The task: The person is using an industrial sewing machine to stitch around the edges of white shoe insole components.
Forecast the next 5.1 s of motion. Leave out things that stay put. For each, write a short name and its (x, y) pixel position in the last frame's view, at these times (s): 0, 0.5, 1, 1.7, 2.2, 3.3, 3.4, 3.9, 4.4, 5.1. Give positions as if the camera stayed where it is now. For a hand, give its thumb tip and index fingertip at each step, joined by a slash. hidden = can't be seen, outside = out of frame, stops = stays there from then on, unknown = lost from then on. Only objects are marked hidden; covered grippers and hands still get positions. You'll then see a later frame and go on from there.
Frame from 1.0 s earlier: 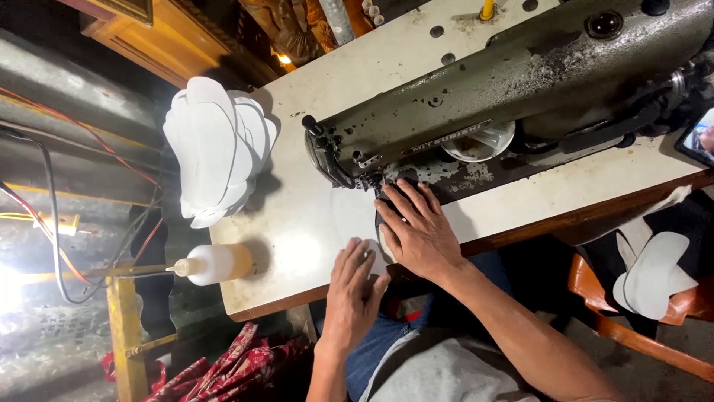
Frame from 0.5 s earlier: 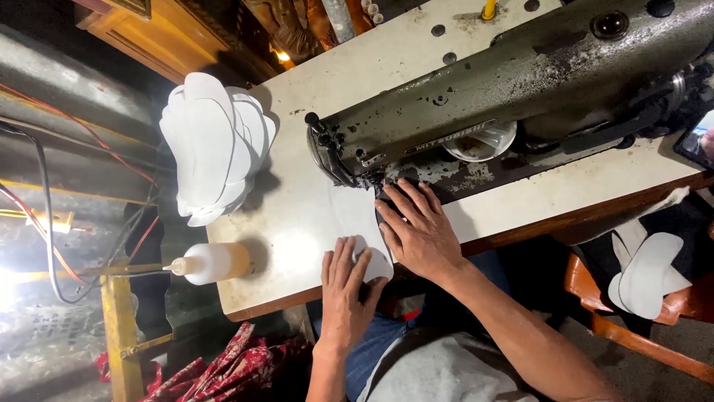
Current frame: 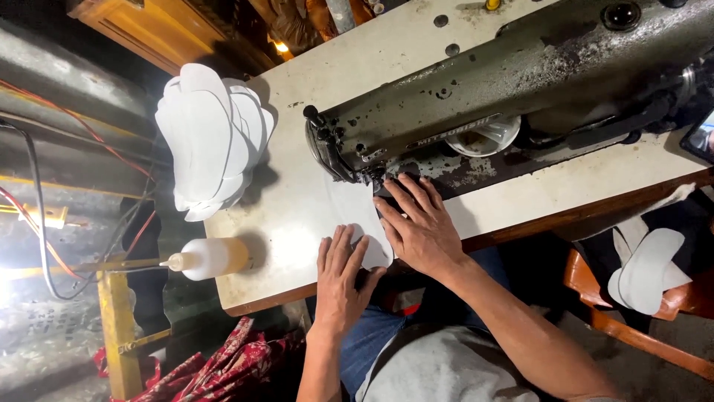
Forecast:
white insole piece with dark edge: (358, 210) (355, 202) (354, 191) (351, 179) (346, 164) (343, 143) (342, 140) (332, 142) (304, 166) (317, 234)
left hand: (383, 269)/(368, 239) (386, 258)/(369, 229) (391, 249)/(373, 221) (382, 232)/(366, 208) (373, 223)/(359, 202) (363, 204)/(354, 182) (361, 202)/(352, 181) (363, 198)/(351, 179) (367, 204)/(351, 183) (369, 218)/(359, 201)

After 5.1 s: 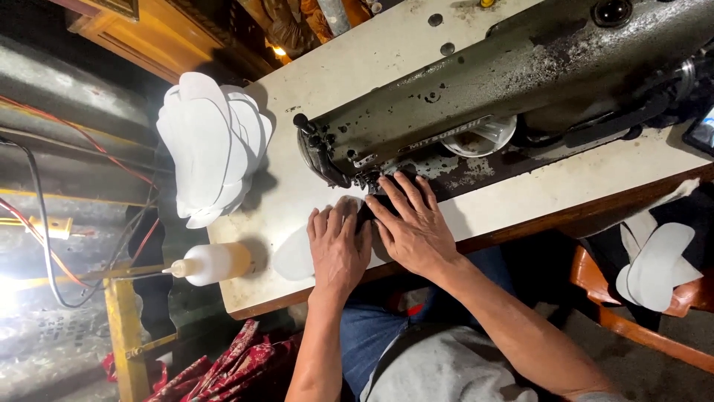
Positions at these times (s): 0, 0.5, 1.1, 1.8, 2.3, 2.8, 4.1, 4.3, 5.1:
white insole piece with dark edge: (316, 240) (353, 232) (356, 233) (354, 221) (355, 210) (356, 208) (341, 181) (337, 171) (328, 153)
left hand: (368, 222)/(357, 205) (368, 270)/(358, 245) (367, 291)/(364, 274) (373, 278)/(360, 254) (370, 267)/(358, 244) (369, 259)/(360, 236) (359, 231)/(345, 209) (355, 227)/(341, 207) (347, 213)/(336, 193)
right hand: (375, 221)/(367, 200) (381, 223)/(371, 197) (381, 221)/(370, 202) (385, 220)/(371, 203) (386, 218)/(374, 201) (386, 221)/(379, 203) (619, 288)/(671, 281) (615, 293)/(674, 289) (675, 294)/(696, 300)

